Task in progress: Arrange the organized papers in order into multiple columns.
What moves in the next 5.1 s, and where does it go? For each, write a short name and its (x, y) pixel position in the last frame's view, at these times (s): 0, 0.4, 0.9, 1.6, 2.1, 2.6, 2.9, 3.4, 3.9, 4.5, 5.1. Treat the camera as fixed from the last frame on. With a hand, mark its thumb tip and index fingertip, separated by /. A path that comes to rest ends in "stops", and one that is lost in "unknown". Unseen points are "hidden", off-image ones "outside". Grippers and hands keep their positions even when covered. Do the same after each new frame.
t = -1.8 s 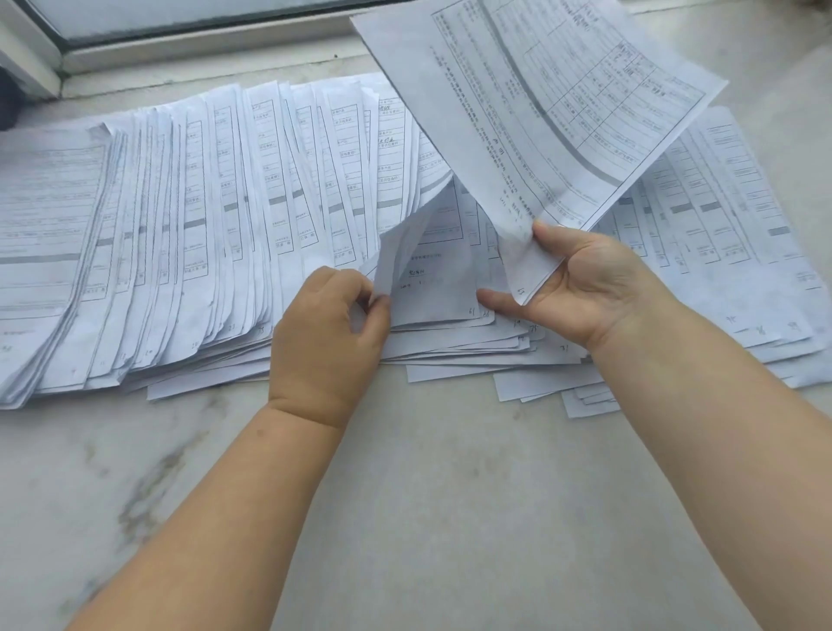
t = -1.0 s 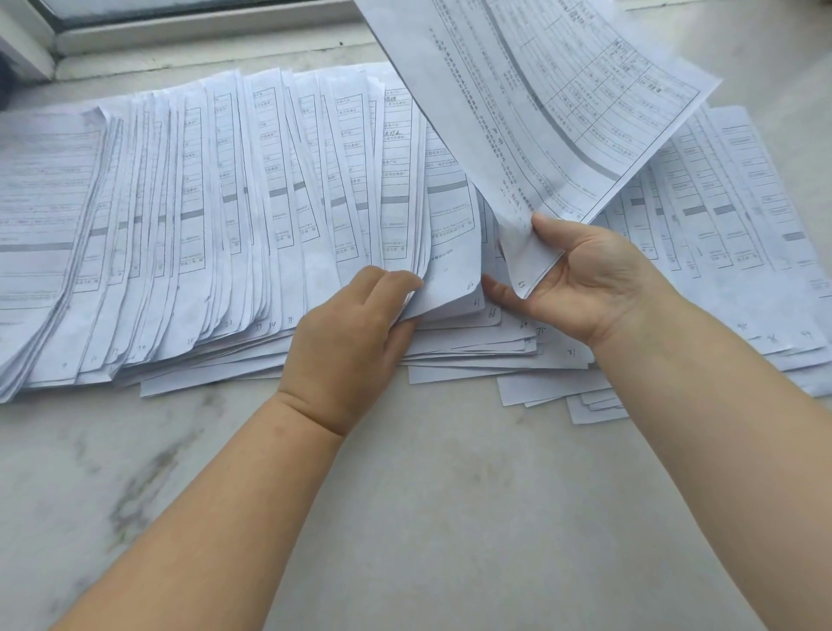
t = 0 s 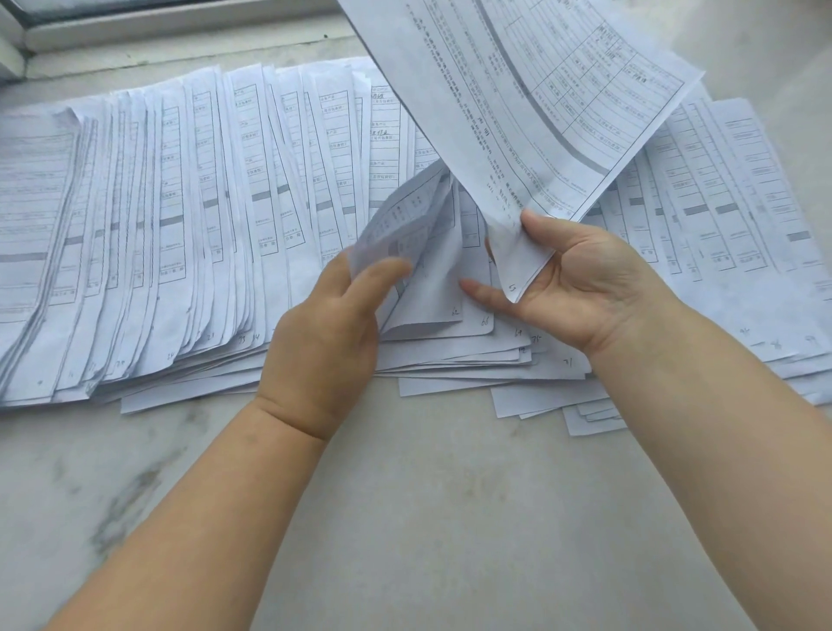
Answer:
single printed form sheet: (523, 104) (558, 73) (429, 142) hidden hidden hidden hidden hidden hidden hidden hidden
stack of printed forms: (387, 232) (404, 232) (279, 213) (411, 228) stops
left hand: (375, 299)/(403, 259) (382, 317)/(386, 200) (157, 288)/(57, 221) (413, 313)/(416, 248) (420, 310)/(406, 241) (399, 294)/(401, 260) (433, 329)/(421, 262) (433, 316)/(419, 268) (427, 305)/(426, 290) (394, 265)/(379, 328) (452, 313)/(424, 244)
right hand: (511, 215)/(505, 191) (534, 212)/(525, 196) (508, 237)/(494, 234) (436, 252)/(476, 270) (434, 240)/(487, 268) (614, 238)/(599, 266) (614, 315)/(598, 294) (497, 321)/(479, 305) (497, 342)/(473, 312) stops

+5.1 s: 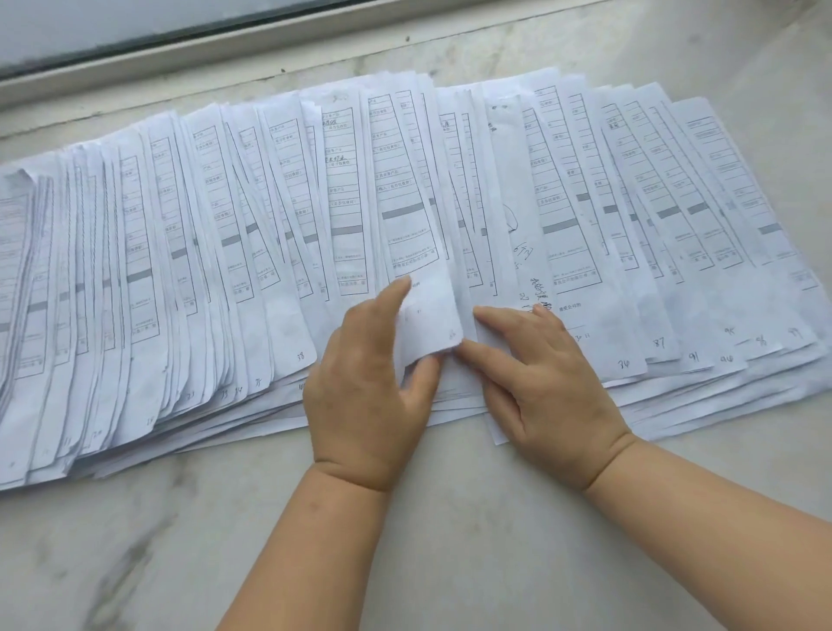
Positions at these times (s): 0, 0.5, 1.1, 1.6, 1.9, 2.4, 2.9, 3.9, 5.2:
left hand: (437, 344)/(401, 279) (391, 330)/(408, 281) (373, 338)/(404, 276) (392, 326)/(395, 334) (407, 321)/(394, 282) (478, 419)/(508, 361) (623, 366)/(597, 298) (645, 399)/(599, 328) (550, 434)/(506, 353)
right hand: (488, 366)/(461, 334) (489, 368)/(458, 336) (488, 367)/(459, 341) (489, 364)/(474, 352) (487, 365)/(465, 348) outside (823, 315)/(805, 302) (806, 325)/(782, 289) (747, 226)/(732, 232)

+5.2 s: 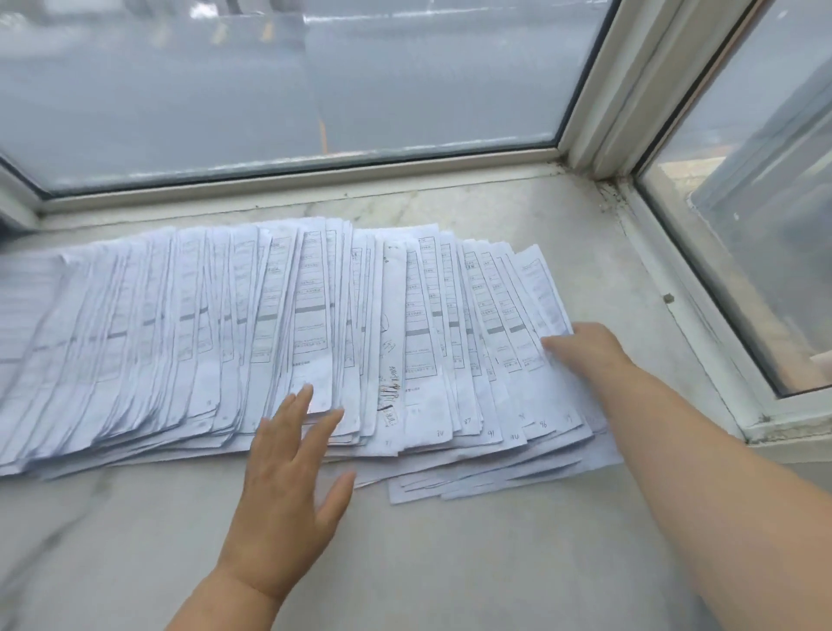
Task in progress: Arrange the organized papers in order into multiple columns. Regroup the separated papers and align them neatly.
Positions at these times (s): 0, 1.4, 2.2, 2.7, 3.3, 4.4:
stack of printed forms: (293, 345) (153, 363) (131, 411) (104, 455) (139, 535) (124, 393)
left hand: (352, 471)/(343, 414) outside outside outside outside outside
right hand: (547, 347)/(543, 349) (216, 332)/(215, 318) (44, 416)/(76, 395) outside outside/(23, 600) outside

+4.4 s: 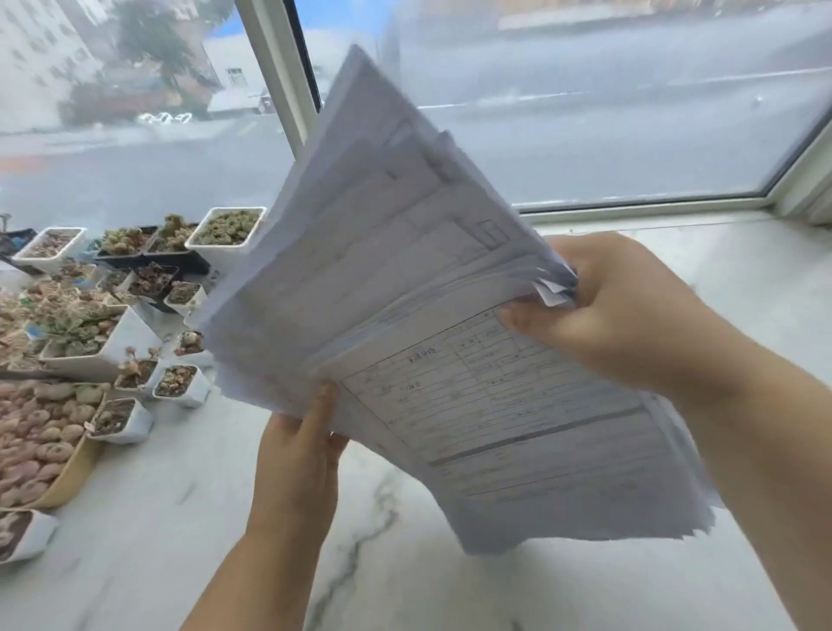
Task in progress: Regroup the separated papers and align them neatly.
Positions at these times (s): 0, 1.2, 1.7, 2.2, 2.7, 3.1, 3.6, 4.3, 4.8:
stack of printed forms: (455, 358) (452, 518) (460, 489) (453, 455) (445, 418) (446, 439) (489, 549) (503, 558) (530, 542)
left hand: (332, 380)/(331, 359) (338, 477)/(332, 447) (337, 435)/(326, 408) unknown
right hand: (504, 304)/(506, 303) (557, 449)/(588, 417) (587, 526)/(561, 465) unknown

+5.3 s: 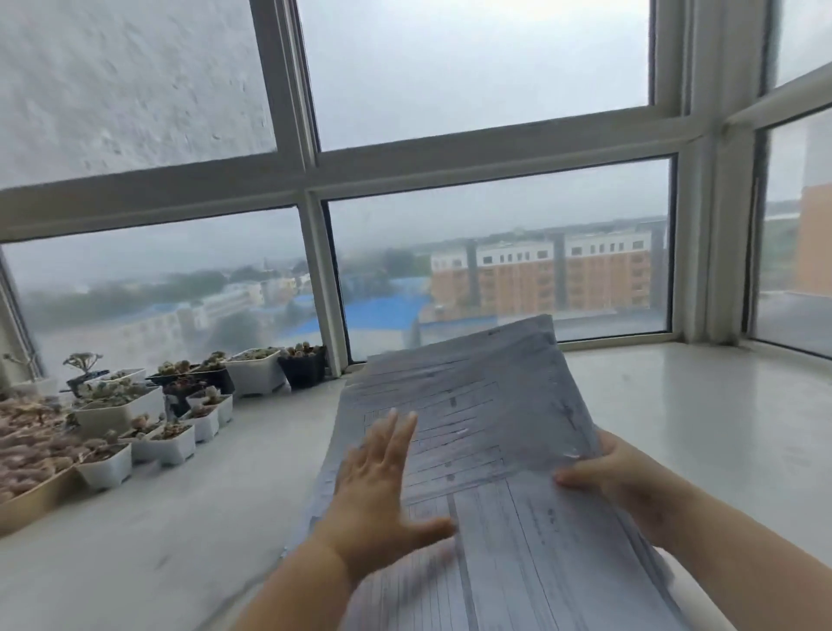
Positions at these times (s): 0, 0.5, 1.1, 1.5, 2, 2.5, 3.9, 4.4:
stack of printed forms: (468, 488) (479, 372) (462, 435) (433, 356) (462, 434) (475, 379) (457, 385) (462, 393)
left hand: (453, 516)/(405, 408) (360, 431)/(306, 360) (335, 425)/(321, 399) (336, 375)/(274, 344) (373, 440)/(354, 428) (362, 466)/(365, 425) (342, 404)/(309, 372) (353, 419)/(342, 403)
right hand: (559, 491)/(531, 444) (593, 366)/(577, 346) (592, 474)/(554, 421) (567, 358)/(570, 354) (559, 429)/(557, 410) (608, 338)/(602, 313) (586, 363)/(579, 361) (563, 410)/(561, 387)

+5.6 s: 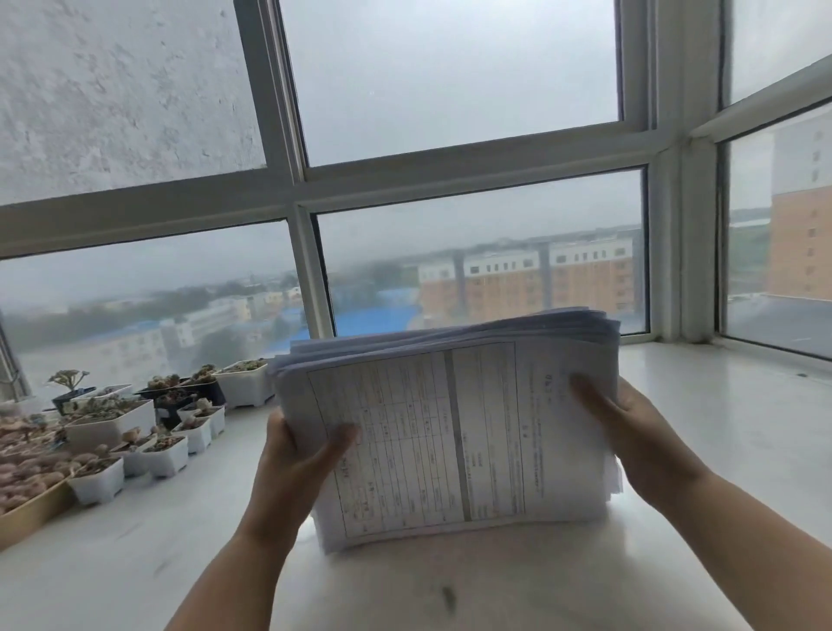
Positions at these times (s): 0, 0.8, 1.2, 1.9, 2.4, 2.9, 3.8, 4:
stack of printed forms: (455, 432) (461, 396) (463, 423) (464, 411) (472, 433) (489, 431) (491, 436) (481, 434)
left hand: (360, 422)/(323, 395) (345, 410)/(327, 390) (354, 413)/(332, 386) (349, 417)/(338, 409) (345, 370)/(303, 316) (399, 386)/(381, 300) (380, 378)/(374, 290) (374, 382)/(295, 302)
right hand: (571, 373)/(550, 368) (554, 394)/(544, 381) (558, 389)/(545, 384) (545, 421)/(544, 405) (550, 439)/(536, 420) (586, 439)/(535, 417) (585, 439)/(535, 430) (584, 435)/(536, 433)

